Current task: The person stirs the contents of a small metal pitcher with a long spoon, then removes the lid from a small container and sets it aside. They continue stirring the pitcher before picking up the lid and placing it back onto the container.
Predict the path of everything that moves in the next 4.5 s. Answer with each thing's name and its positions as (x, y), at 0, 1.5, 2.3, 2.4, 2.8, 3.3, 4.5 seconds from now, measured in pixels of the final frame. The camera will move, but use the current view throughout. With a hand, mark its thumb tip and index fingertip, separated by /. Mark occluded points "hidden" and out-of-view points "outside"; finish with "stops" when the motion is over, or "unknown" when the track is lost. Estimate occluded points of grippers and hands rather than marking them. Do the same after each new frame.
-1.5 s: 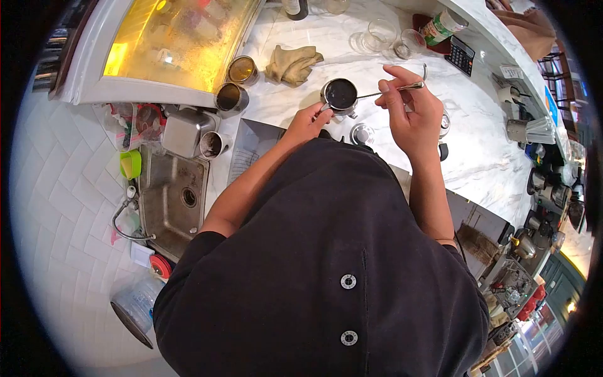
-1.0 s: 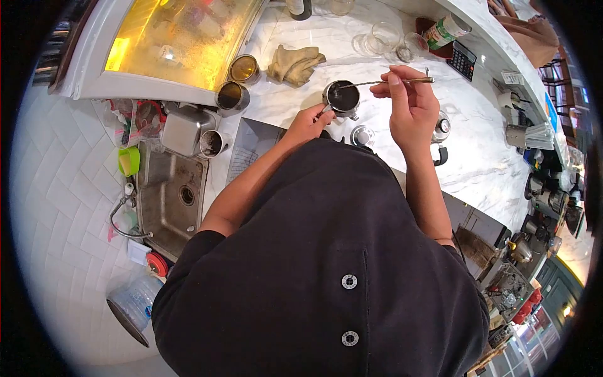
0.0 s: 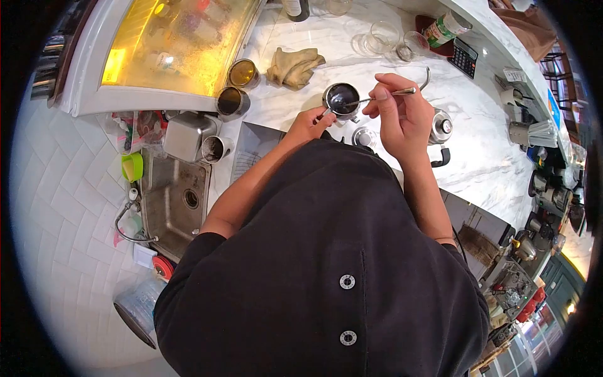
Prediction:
long metal bar spoon: (371, 99) (370, 107) (382, 106) (377, 108) (375, 86) (377, 107) (380, 86)
right hand: (377, 92)/(375, 79) (377, 101)/(374, 93) (396, 98)/(394, 89) (388, 99)/(386, 91) (394, 85)/(389, 74) (390, 100)/(390, 87) (402, 85)/(405, 74)

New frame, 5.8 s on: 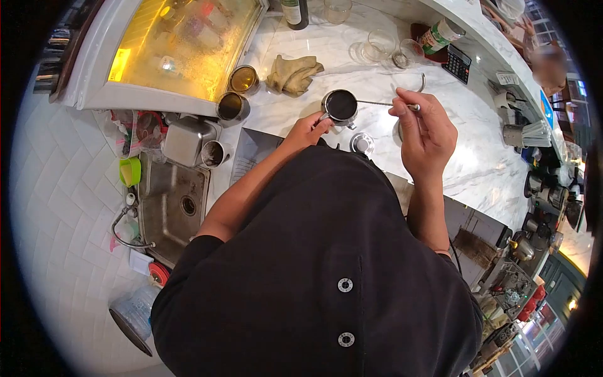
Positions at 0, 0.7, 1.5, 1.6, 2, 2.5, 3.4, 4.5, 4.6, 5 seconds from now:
long metal bar spoon: (379, 104) (371, 96) (360, 112) (357, 107) (363, 90) (358, 112) (361, 112) (359, 109) (358, 116) (357, 92)
left hand: (330, 121)/(332, 124) (325, 122)/(328, 127) (321, 119)/(325, 125) (322, 119)/(326, 124) (319, 117)/(320, 123) stops
right hand: (398, 104)/(401, 90) (393, 95)/(396, 90) (372, 104)/(376, 99) (372, 100)/(373, 96) (389, 94)/(396, 86) (379, 109)/(389, 101) (382, 110)/(392, 108) (374, 108)/(379, 107) (372, 111)/(377, 110) (381, 95)/(384, 87)

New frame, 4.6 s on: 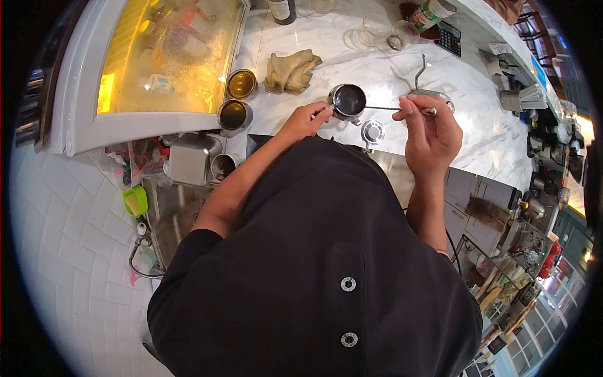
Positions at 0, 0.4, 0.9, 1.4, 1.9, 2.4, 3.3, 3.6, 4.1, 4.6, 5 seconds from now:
long metal bar spoon: (389, 108) (384, 83) (390, 101) (388, 86) (389, 104) (397, 90) (397, 85) (401, 88) (397, 97) (387, 114) (388, 95)
left hand: (331, 112)/(333, 116) (330, 108)/(333, 112) (330, 108)/(331, 113) (330, 108)/(332, 112) (330, 108)/(331, 113) (330, 109)/(329, 114) (329, 109)/(329, 105) stops
right hand: (403, 102)/(407, 100) (409, 85)/(411, 77) (404, 99)/(409, 91) (417, 87)/(413, 81) (407, 97)/(406, 91) (422, 90)/(420, 82) (429, 84)/(428, 79) (433, 92)/(435, 85) (425, 103)/(430, 100) (407, 111)/(417, 104) (416, 99)/(421, 90)

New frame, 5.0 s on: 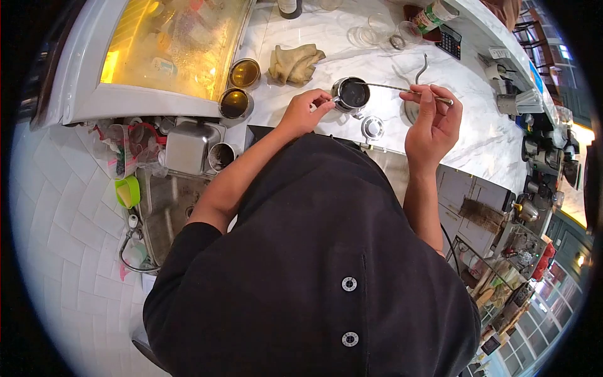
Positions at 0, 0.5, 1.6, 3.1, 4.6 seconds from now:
long metal bar spoon: (398, 89) (398, 109) (395, 104) (399, 79) (415, 100)
right hand: (425, 94)/(430, 86) (417, 106)/(424, 96) (410, 104)/(412, 94) (421, 82)/(419, 74) (441, 101)/(443, 100)

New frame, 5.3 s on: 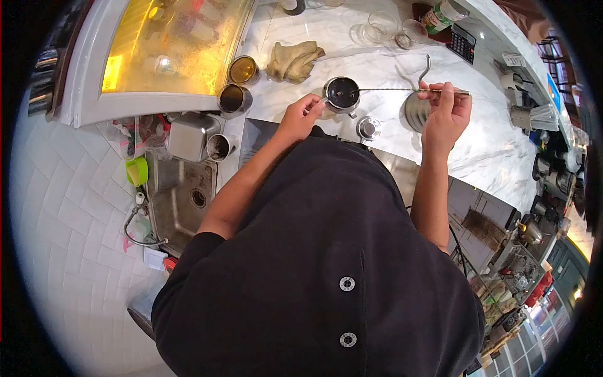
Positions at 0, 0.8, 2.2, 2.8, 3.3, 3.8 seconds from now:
right hand: (450, 86)/(446, 87) (409, 83)/(405, 77) (420, 80)/(414, 68) (416, 91)/(410, 79) (410, 90)/(403, 80) (419, 88)/(414, 80)

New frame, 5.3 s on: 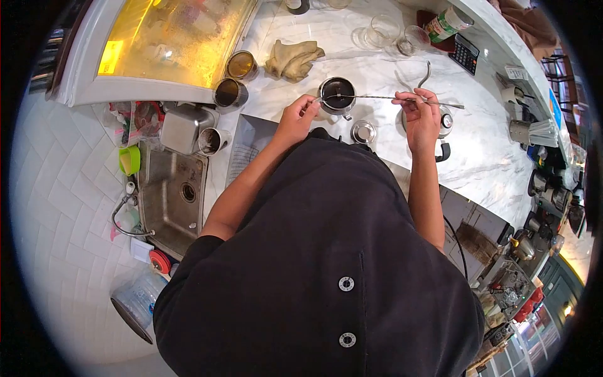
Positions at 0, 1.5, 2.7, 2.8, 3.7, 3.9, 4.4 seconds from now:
small round metal lid: (364, 132) (364, 132) (364, 132) (364, 132) (362, 143) (350, 138) (341, 130)
left hand: (316, 105)/(317, 107) (316, 105)/(317, 107) (331, 154)/(335, 134) (339, 157)/(348, 135) (351, 155)/(356, 147) (344, 144)/(341, 138) (333, 131)/(327, 130)

